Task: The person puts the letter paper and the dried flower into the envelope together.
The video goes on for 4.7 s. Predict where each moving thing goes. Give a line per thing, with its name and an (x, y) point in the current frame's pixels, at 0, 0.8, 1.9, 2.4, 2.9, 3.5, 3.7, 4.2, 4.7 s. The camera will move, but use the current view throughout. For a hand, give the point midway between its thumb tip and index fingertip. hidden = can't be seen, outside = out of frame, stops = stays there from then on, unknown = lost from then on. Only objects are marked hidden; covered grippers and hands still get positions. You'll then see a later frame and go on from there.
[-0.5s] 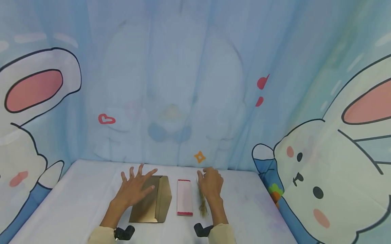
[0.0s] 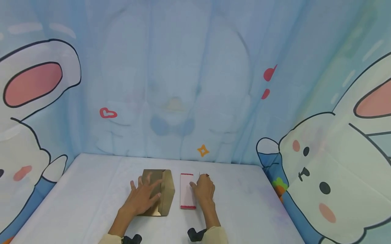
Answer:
white letter paper with red borders: (188, 191) (187, 191) (178, 189) (171, 190) (168, 190) (164, 189) (163, 189) (161, 189) (160, 186)
right hand: (205, 181) (203, 185) (197, 185) (190, 185) (187, 185) (181, 184) (179, 184) (175, 185) (174, 185)

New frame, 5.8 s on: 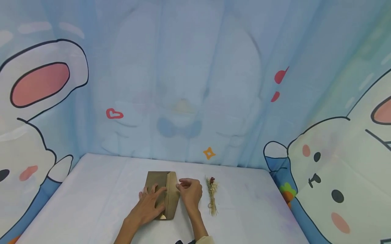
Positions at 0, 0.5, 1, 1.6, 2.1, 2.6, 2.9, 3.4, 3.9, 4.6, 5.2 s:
small dried flower bouquet: (212, 195) (212, 195) (212, 195) (212, 192) (212, 192) (207, 190) (202, 190) (193, 190) (183, 189) (175, 191) (169, 191)
right hand: (190, 180) (214, 178) (224, 186) (225, 190) (225, 190) (220, 187) (215, 186) (206, 185) (196, 184) (188, 187) (181, 188)

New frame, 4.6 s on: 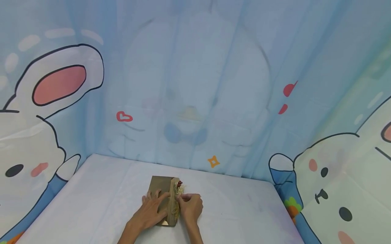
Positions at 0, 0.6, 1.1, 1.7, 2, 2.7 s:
small dried flower bouquet: (178, 197) (172, 197) (171, 196) (170, 195) hidden hidden
left hand: (181, 199) (181, 198) (181, 198) (181, 198) (181, 198) (177, 186)
right hand: (191, 193) (184, 194) (181, 194) (180, 193) (180, 193) (212, 185)

